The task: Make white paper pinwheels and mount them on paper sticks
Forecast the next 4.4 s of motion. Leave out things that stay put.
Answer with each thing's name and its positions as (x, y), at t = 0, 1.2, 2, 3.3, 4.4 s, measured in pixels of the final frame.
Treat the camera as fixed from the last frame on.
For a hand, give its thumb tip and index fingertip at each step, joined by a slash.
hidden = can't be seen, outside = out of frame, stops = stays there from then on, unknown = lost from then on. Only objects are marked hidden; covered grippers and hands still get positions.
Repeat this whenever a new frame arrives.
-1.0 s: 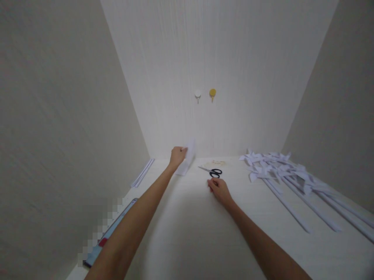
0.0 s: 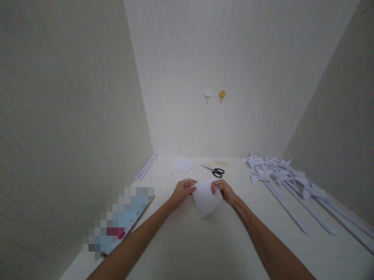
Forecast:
white square paper sheet: (206, 198) (208, 189) (207, 191) (205, 193) (205, 193)
left hand: (198, 189)/(197, 182) (201, 211)/(205, 201) (201, 223)/(206, 205) (199, 219)/(202, 206) (199, 218)/(202, 206)
right hand: (217, 189)/(214, 194) (215, 180)/(213, 179) (221, 198)/(205, 191) (215, 207)/(204, 202) (214, 208)/(204, 202)

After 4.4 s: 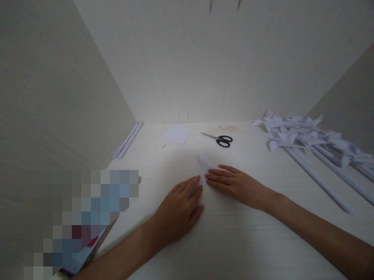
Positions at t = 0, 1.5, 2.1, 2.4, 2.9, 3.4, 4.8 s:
left hand: (200, 206)/(204, 189) (201, 206)/(204, 189) (199, 205)/(204, 187) (201, 205)/(208, 186) (208, 205)/(211, 183) (209, 201)/(212, 184) (207, 201)/(210, 184)
right hand: (220, 189)/(205, 183) (221, 189)/(206, 184) (220, 189)/(206, 184) (224, 192)/(206, 184) (221, 195)/(206, 184) (216, 194)/(205, 176) (210, 179)/(202, 159)

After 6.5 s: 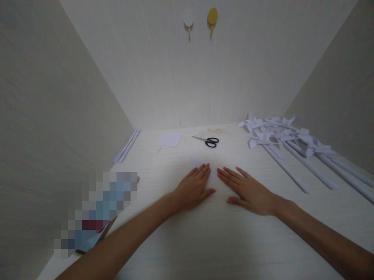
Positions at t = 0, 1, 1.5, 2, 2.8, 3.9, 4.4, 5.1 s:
white square paper sheet: (211, 171) (210, 171) (211, 172) (209, 170) (209, 174) (209, 176) (208, 176) (201, 180)

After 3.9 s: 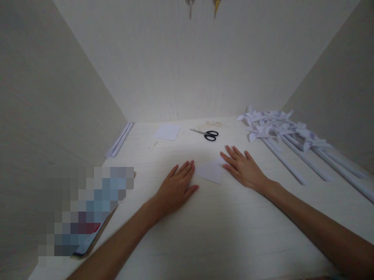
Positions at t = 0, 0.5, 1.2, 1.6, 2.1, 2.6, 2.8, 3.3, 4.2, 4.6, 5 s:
white square paper sheet: (210, 170) (209, 170) (201, 174) (196, 172) (196, 172) (198, 176) (198, 176) (194, 171) (199, 179) (201, 180) (201, 183)
left hand: (198, 186)/(196, 167) (198, 187)/(196, 167) (212, 191)/(205, 167) (193, 185)/(189, 164) (193, 184)/(190, 164) (200, 191)/(201, 169) (198, 189)/(197, 167) (186, 180)/(181, 161) (191, 182)/(189, 167) (191, 182)/(192, 173) (188, 180)/(187, 177)
right hand: (223, 167)/(220, 155) (222, 173)/(216, 156) (211, 197)/(203, 169) (212, 193)/(204, 168) (267, 138)/(251, 129) (204, 194)/(199, 168) (204, 195)/(200, 168) (207, 187)/(202, 165) (209, 181)/(211, 177) (209, 180)/(210, 175) (208, 181)/(205, 170)

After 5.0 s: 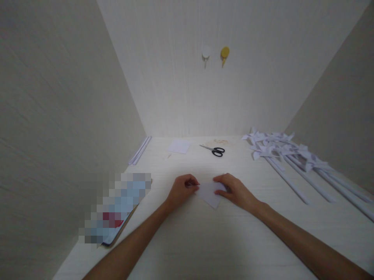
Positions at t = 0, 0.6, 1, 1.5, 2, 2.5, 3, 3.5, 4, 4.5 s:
white square paper sheet: (210, 192) (205, 183) (206, 183) (206, 185) (209, 186) (208, 191) (220, 193) (215, 190) (209, 185) (214, 185)
left hand: (198, 188)/(198, 186) (193, 174)/(192, 169) (198, 175)/(201, 174) (198, 177)/(201, 174) (199, 181)/(203, 176) (200, 181)/(204, 176) (206, 200)/(217, 191) (205, 198)/(214, 189) (198, 178)/(201, 183) (199, 181)/(195, 186)
right hand: (216, 191)/(213, 181) (220, 188)/(214, 187) (221, 188)/(218, 190) (221, 188)/(219, 190) (219, 192)/(227, 197) (221, 185)/(220, 191) (223, 189)/(216, 176) (225, 189)/(212, 180) (222, 180)/(219, 183) (222, 176)/(224, 184)

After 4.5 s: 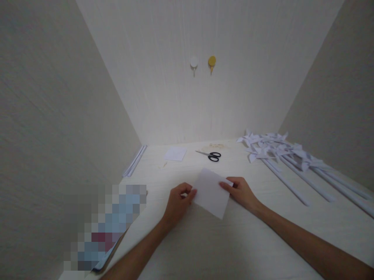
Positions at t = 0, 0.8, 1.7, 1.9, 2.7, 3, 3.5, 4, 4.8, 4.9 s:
left hand: (196, 190)/(192, 196) (212, 224)/(220, 206) (211, 226)/(215, 201) (212, 227)/(216, 201) (210, 229)/(214, 202) (210, 228)/(215, 203) (210, 229)/(215, 203) (208, 229)/(213, 205) (207, 225)/(213, 204) (207, 225)/(213, 204)
right hand: (219, 183)/(222, 191) (219, 187)/(218, 179) (232, 192)/(213, 176) (228, 193)/(212, 178) (223, 201)/(210, 186) (222, 203)/(214, 193) (219, 199)/(209, 187) (221, 208)/(209, 191) (224, 221)/(211, 196) (223, 220)/(211, 195)

